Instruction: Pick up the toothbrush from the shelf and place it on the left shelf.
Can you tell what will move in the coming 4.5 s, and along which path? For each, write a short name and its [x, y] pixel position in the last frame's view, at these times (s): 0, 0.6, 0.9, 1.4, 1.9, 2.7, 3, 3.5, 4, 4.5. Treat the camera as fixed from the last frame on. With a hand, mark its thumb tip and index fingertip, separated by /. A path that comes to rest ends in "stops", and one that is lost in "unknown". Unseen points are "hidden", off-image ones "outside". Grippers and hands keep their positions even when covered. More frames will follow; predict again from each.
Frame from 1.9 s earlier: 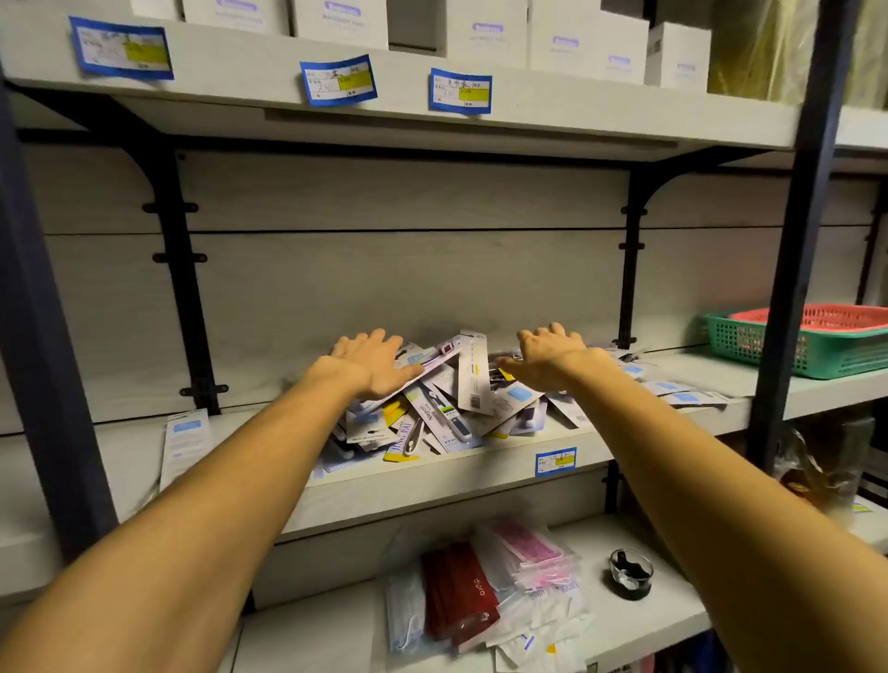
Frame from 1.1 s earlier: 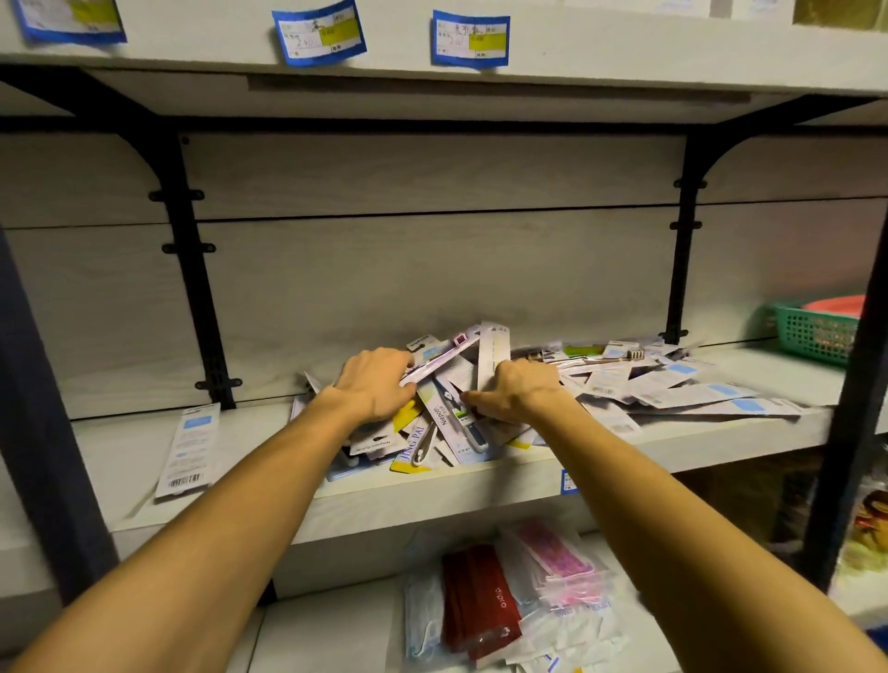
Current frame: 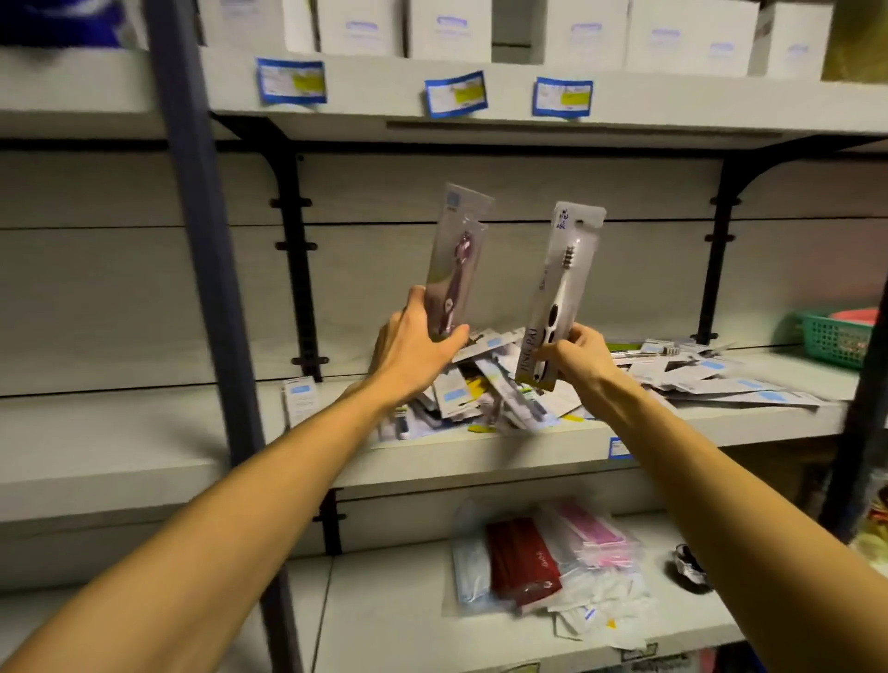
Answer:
purple toothbrush pack: [457, 261] outside outside outside outside outside outside outside [10, 432] [22, 433]
black-and-white toothbrush pack with yellow edge: [561, 294] [49, 265] outside outside outside outside outside outside outside outside
left hand: [467, 324]/[435, 308] [29, 382]/outside outside outside outside outside outside outside outside [166, 516]/[196, 480]
right hand: [538, 359]/[536, 338] [120, 370]/[110, 325] outside/[24, 322] outside outside [1, 436]/[42, 430] outside outside/[21, 438] outside/[40, 407] [268, 509]/[301, 449]

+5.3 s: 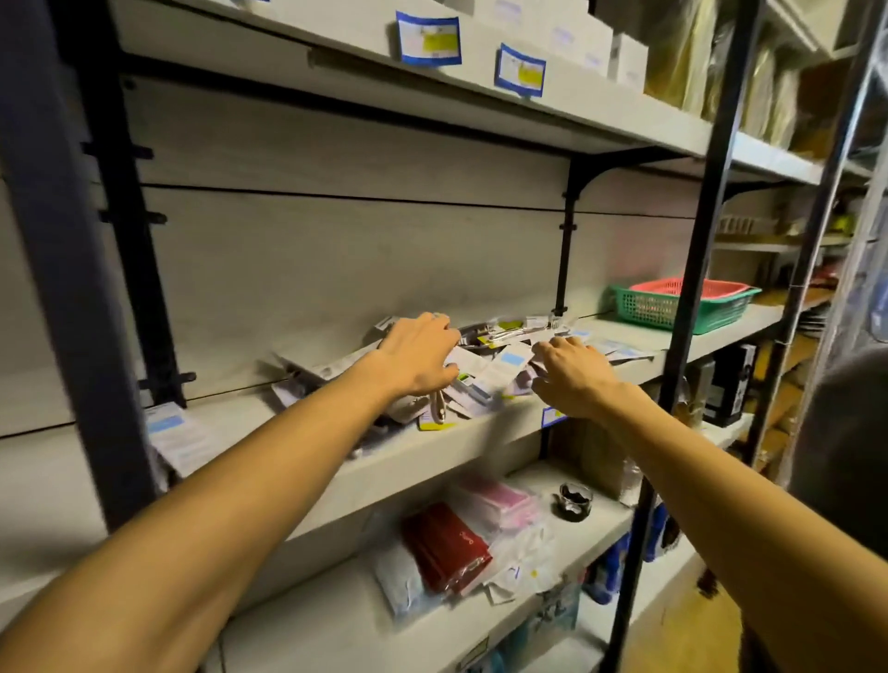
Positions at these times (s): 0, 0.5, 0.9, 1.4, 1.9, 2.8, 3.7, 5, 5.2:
dark toothbrush pack with green label: hidden hidden hidden [487, 281] [493, 252] outside outside outside outside
Jing Pai brown toothbrush pack: hidden hidden [515, 328] [549, 302] [548, 252] [125, 447] outside outside outside
left hand: [456, 361]/[446, 344] [490, 337]/[479, 320] [485, 318]/[473, 323] [484, 262]/[475, 272] [472, 237]/[471, 232] outside outside outside outside
right hand: [529, 374]/[537, 349] [541, 343]/[547, 326] [528, 334]/[523, 319] [534, 310]/[534, 300] [537, 247]/[542, 252] [96, 413]/[143, 378] outside outside outside

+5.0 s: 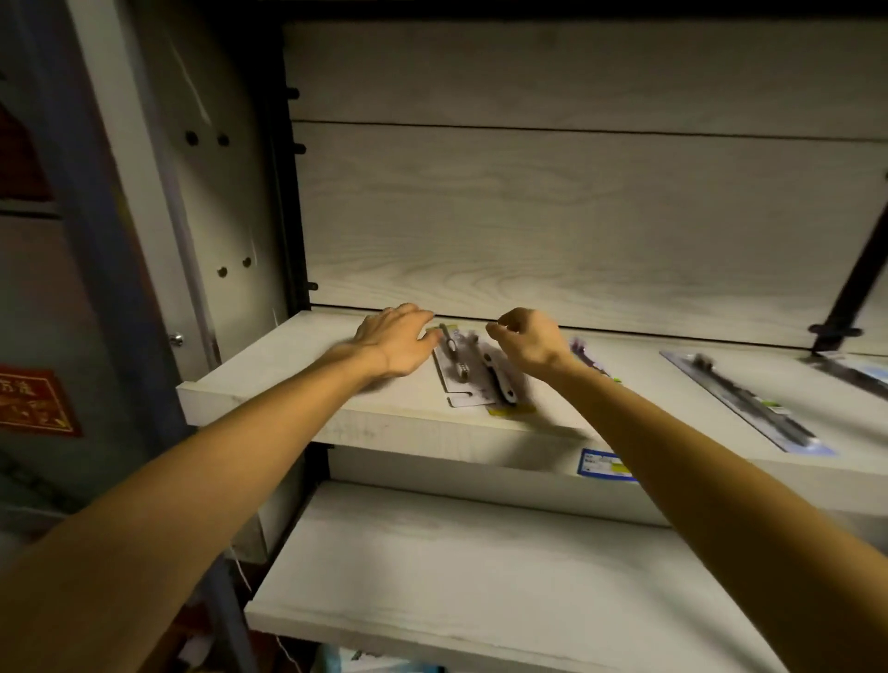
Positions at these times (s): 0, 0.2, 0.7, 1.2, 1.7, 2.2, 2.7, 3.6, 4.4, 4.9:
pink toothbrush pack with green label: hidden hidden hidden hidden outside outside outside outside outside [713, 381]
dark blue toothbrush pack with green label: outside outside outside outside outside outside outside outside [851, 387] [731, 330]
left hand: [439, 326]/[431, 312] [510, 341]/[495, 312] outside outside outside outside outside outside [832, 435]/[827, 386] [636, 363]/[627, 356]
right hand: [489, 324]/[500, 325] [563, 346]/[578, 321] outside outside outside outside outside outside outside [758, 320]/[755, 328]

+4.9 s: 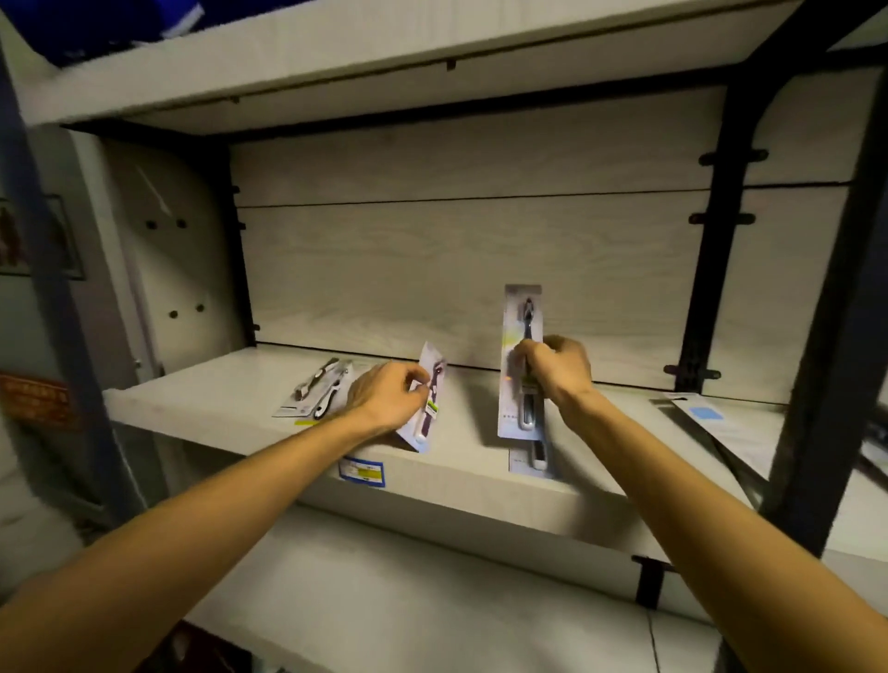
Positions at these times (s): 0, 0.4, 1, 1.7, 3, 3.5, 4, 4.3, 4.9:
black-and-white toothbrush pack with yellow edge: [329, 393] [329, 393] [329, 393] hidden hidden hidden hidden hidden [309, 390]
Jing Pai brown toothbrush pack: [308, 387] [308, 387] [308, 387] [299, 372] [399, 394] [399, 399] [402, 386] [392, 374] [273, 380]
pink toothbrush pack with green label: [425, 397] [445, 408] [490, 416] stops
dark blue toothbrush pack with green label: [522, 362] [533, 358] [388, 363] [269, 385] [336, 398] [351, 400] [344, 400] [350, 401] [355, 385]
left hand: [424, 388]/[428, 383] [442, 391]/[445, 388] [329, 363]/[331, 365] [268, 373]/[277, 372] [342, 397]/[343, 412] [360, 398]/[367, 402] [356, 397]/[359, 402] [335, 362]/[349, 349] [287, 388]/[297, 384]
right hand: [519, 352]/[520, 359] [531, 351]/[534, 356] [392, 362]/[393, 364] [282, 370]/[296, 383] [396, 408]/[394, 407] [381, 403]/[412, 408] [392, 403]/[411, 383] [370, 380]/[400, 364] [332, 406]/[356, 394]

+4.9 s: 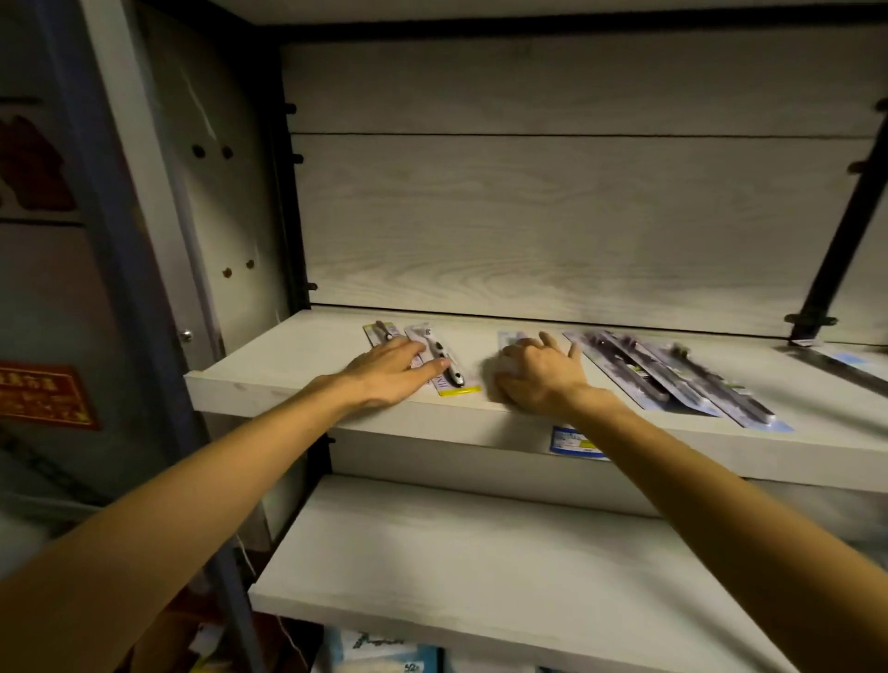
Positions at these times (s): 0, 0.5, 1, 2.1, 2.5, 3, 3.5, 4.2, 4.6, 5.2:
dark blue toothbrush pack with green label: [513, 350] [545, 365] stops
teal toothbrush pack with green label: [846, 364] [846, 364] [846, 364] [846, 364] outside outside outside outside [812, 448] [534, 361]
blue Nirpath toothbrush pack: hidden hidden hidden outside outside outside outside outside outside [622, 323]
left hand: [446, 357]/[427, 352] [592, 386]/[570, 358] outside outside outside outside outside outside outside/[843, 442] [554, 365]/[540, 347]
right hand: [498, 375]/[505, 359] [623, 360]/[637, 340] outside outside outside outside outside outside outside [645, 338]/[642, 342]

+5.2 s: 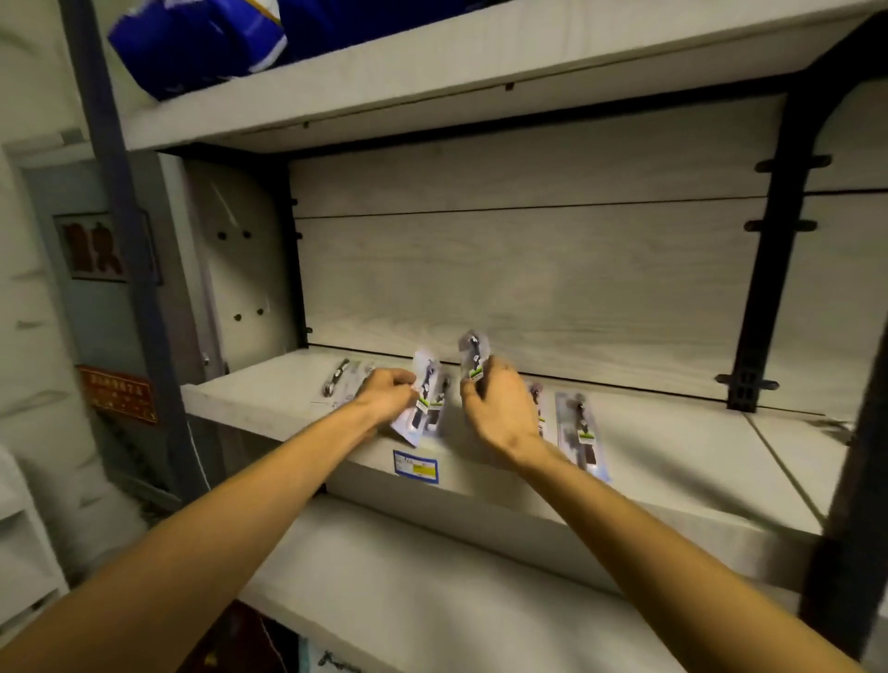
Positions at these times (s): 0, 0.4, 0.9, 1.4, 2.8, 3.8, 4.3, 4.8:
teal toothbrush pack with green label: [418, 397] [426, 386] [439, 396] stops
blue Nirpath toothbrush pack: [476, 366] [445, 386] [467, 400] stops
toothbrush pack with pale bristles: hidden hidden hidden hidden outside outside outside [542, 488]
gray toothbrush pack with green label: hidden hidden hidden hidden outside outside outside [777, 644]
left hand: [410, 398]/[414, 383] [427, 383]/[431, 384] [429, 376]/[424, 355] [597, 518]/[605, 452] outside outside outside [543, 479]/[530, 448]
right hand: [468, 379]/[481, 384] [439, 392]/[459, 423] [472, 398]/[487, 373] [690, 572]/[688, 509] outside outside outside [690, 477]/[694, 521]

